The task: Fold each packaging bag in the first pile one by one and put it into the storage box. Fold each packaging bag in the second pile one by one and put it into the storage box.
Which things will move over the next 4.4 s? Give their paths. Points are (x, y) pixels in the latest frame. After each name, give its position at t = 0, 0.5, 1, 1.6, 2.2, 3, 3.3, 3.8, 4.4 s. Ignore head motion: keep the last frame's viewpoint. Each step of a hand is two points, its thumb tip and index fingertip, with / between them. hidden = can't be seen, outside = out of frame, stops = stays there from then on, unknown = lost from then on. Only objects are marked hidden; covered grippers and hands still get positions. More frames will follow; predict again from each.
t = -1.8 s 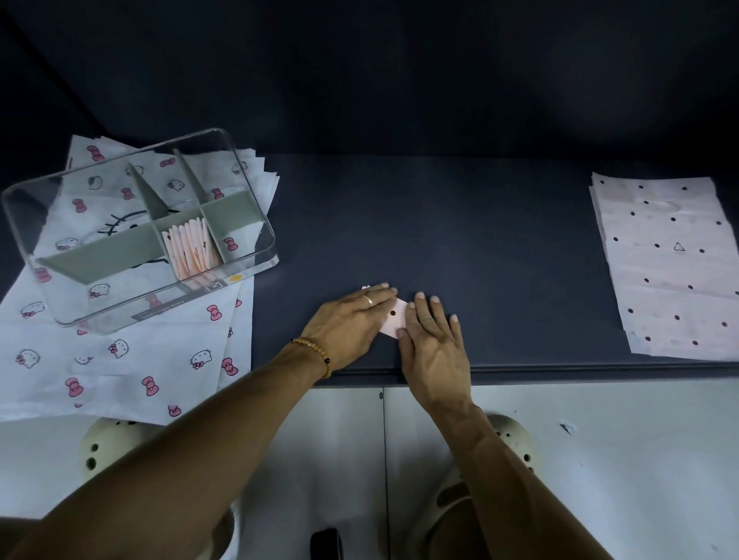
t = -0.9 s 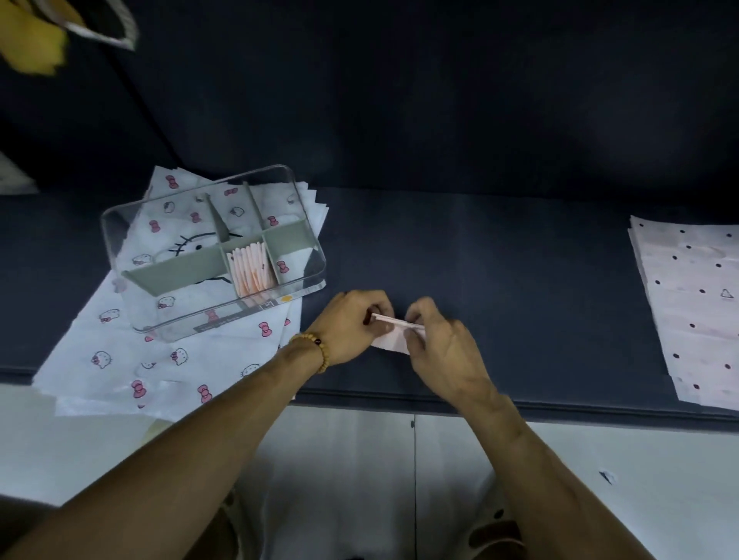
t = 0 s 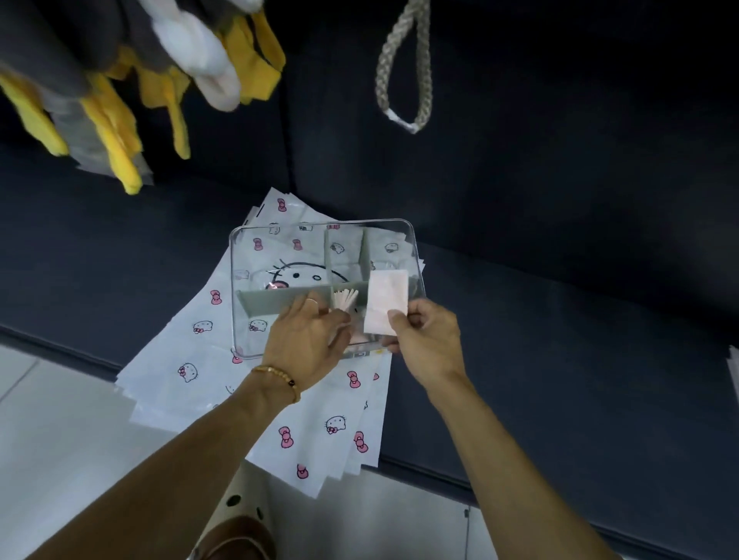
pink polka-dot plastic bag: (387, 303) (360, 306) (371, 315) hidden hidden hidden hidden hidden hidden
pink polka-dot plastic bag: outside outside outside outside outside (546, 406) (504, 414) (491, 413) (494, 417)
left hand: (343, 330)/(341, 325) (348, 323)/(356, 302) (357, 316)/(355, 302) (735, 462)/(724, 441) outside (547, 464)/(538, 488) (496, 405)/(490, 416) (455, 402)/(446, 394) (459, 410)/(460, 373)
right hand: (395, 315)/(392, 322) (359, 309)/(362, 303) (430, 313)/(419, 315) outside outside (591, 523)/(568, 471) (589, 480)/(593, 495) (564, 448)/(578, 472) (570, 452)/(566, 465)

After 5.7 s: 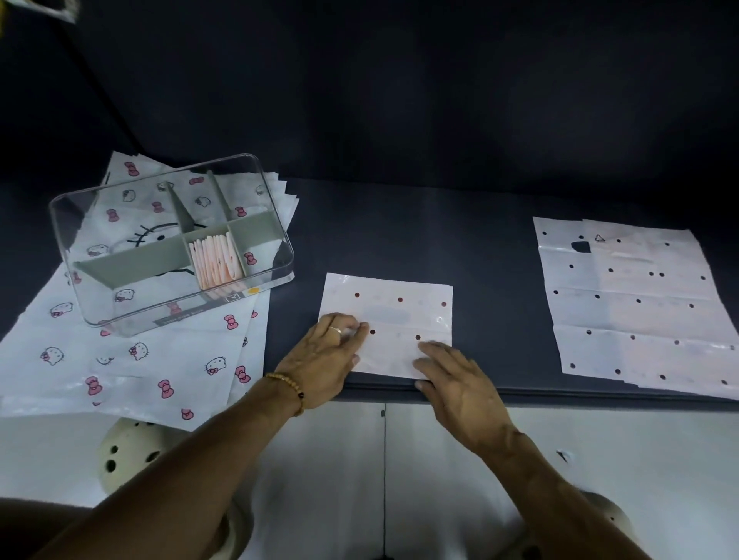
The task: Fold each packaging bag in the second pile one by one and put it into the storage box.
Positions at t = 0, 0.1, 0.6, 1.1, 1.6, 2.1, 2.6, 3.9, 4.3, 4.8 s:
pink polka-dot plastic bag: (386, 326) (387, 326) (390, 316) (390, 337) (393, 337) (397, 339) (404, 339) (391, 340) (392, 341) (409, 345)
left hand: (359, 354)/(367, 317) (366, 362)/(367, 316) (355, 351)/(370, 320) (337, 317)/(319, 333) (336, 327)/(347, 306) (347, 342)/(356, 306) (347, 341)/(356, 305) (372, 333)/(362, 346) (380, 339)/(385, 317) (386, 345)/(380, 330)
right hand: (416, 380)/(412, 358) (418, 376)/(412, 357) (429, 349)/(426, 348) (445, 332)/(456, 344) (448, 328)/(453, 332) (367, 342)/(369, 307) (449, 351)/(459, 318) (410, 342)/(410, 342) (416, 344)/(414, 339) (419, 364)/(433, 332)

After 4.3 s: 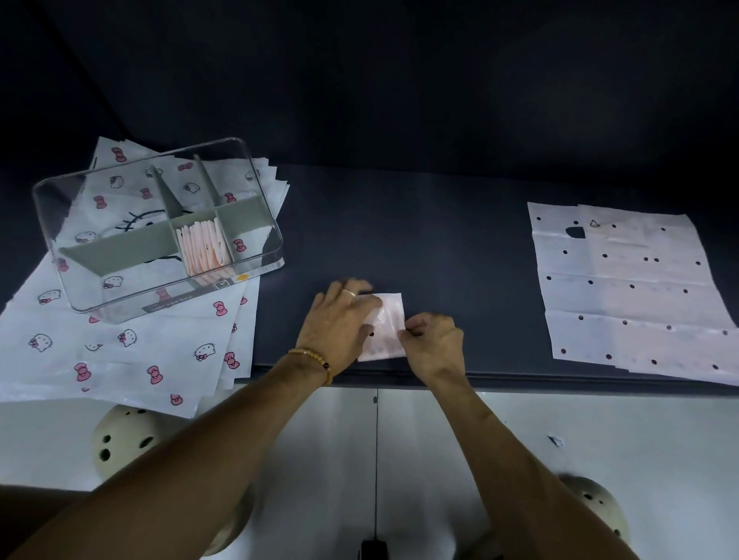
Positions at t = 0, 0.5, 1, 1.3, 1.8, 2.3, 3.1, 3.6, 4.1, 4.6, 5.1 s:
pink polka-dot plastic bag: (381, 327) (395, 330) (398, 334) (392, 329) (392, 333) (270, 263) (170, 192) (185, 191) stops
pink polka-dot plastic bag: (610, 284) (610, 284) (610, 284) (610, 284) (610, 284) (610, 284) (610, 284) (610, 284) (593, 295) (557, 284) (453, 298)
left hand: (370, 325)/(375, 303) (376, 331)/(370, 316) (399, 330)/(416, 299) (362, 315)/(367, 273) (388, 305)/(390, 305) (237, 258)/(241, 253) (111, 263)/(116, 257) (308, 277)/(312, 268) (580, 325)/(577, 307) (558, 321)/(556, 325) (417, 315)/(415, 328)
right hand: (406, 330)/(404, 325) (409, 350)/(424, 318) (412, 350)/(425, 316) (411, 350)/(423, 317) (412, 343)/(431, 304) (284, 260)/(273, 267) (147, 206)/(160, 214) (403, 207)/(405, 205) (651, 351)/(677, 341) (627, 350)/(626, 343) (499, 354)/(488, 350)

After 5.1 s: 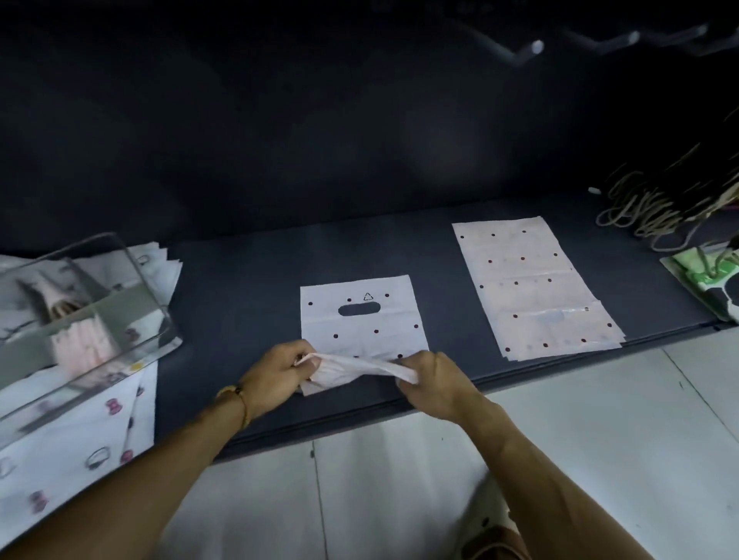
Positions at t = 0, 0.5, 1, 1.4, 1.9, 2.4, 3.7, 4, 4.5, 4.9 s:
pink polka-dot plastic bag: (361, 333) (356, 361) (356, 360) (357, 360) (356, 358) (357, 358) (343, 376) (338, 379) (343, 379) (344, 379)
left hand: (316, 361)/(315, 373) (309, 373)/(310, 368) (304, 362)/(285, 382) (326, 381)/(331, 352) (332, 388)/(331, 348) (331, 389)/(339, 360) (285, 372)/(273, 379) (282, 366)/(263, 376) (289, 393)/(301, 352) (292, 394)/(298, 350)
right hand: (402, 377)/(394, 376) (396, 368)/(402, 371) (407, 346)/(416, 362) (406, 344)/(417, 354) (358, 367)/(362, 345) (402, 386)/(395, 355) (384, 360)/(393, 365) (381, 357)/(397, 370) (383, 356)/(400, 355) (300, 389)/(307, 350)

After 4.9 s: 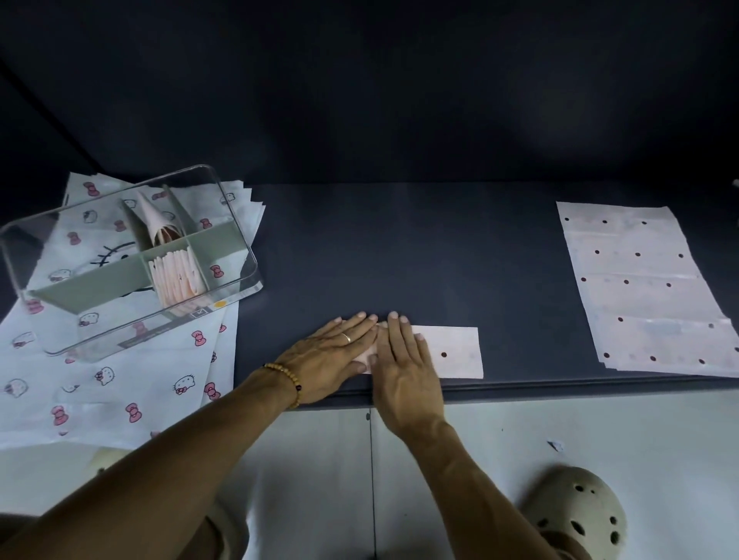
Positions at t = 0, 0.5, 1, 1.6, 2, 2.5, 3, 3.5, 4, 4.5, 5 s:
pink polka-dot plastic bag: (413, 351) (405, 344) (401, 341) (394, 337) (395, 336) (402, 337) (392, 336) (395, 340) (400, 342) (301, 281) (240, 203)
left hand: (366, 359)/(377, 315) (365, 359)/(372, 318) (361, 383)/(376, 363) (374, 342)/(370, 358) (377, 330)/(367, 333) (388, 345)/(384, 333) (402, 353)/(424, 320) (365, 336)/(380, 308) (392, 320)/(395, 310) (268, 276)/(268, 279) (162, 213)/(126, 212)
right hand: (376, 356)/(386, 317) (457, 363)/(459, 347) (403, 395)/(402, 374) (411, 342)/(415, 352) (413, 331)/(419, 339) (443, 315)/(445, 310) (419, 361)/(425, 328) (423, 361)/(426, 336) (422, 361)/(426, 331) (309, 279)/(301, 290) (232, 201)/(226, 204)

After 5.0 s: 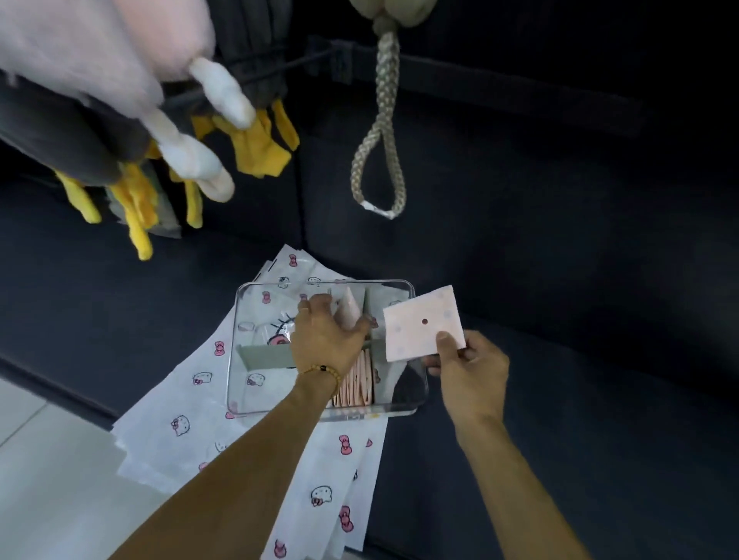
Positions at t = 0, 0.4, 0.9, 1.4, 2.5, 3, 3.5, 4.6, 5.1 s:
pink polka-dot plastic bag: (349, 308) (335, 314) (419, 315) stops
pink polka-dot plastic bag: (424, 323) (374, 299) (437, 315) stops
pink polka-dot plastic bag: outside outside outside outside outside outside (649, 555) (611, 540) (617, 545)
clear storage box with green dividers: (327, 349) (327, 349) (342, 348) (400, 349) (363, 322) stops
left hand: (365, 315)/(333, 302) (319, 317)/(317, 316) (325, 331)/(336, 335) (395, 335)/(404, 339) outside outside (607, 551)/outside (555, 514)/(530, 485) outside/(590, 528)
right hand: (444, 336)/(439, 337) (385, 299)/(384, 304) (365, 337)/(356, 330) (429, 346)/(424, 328) outside outside outside outside outside

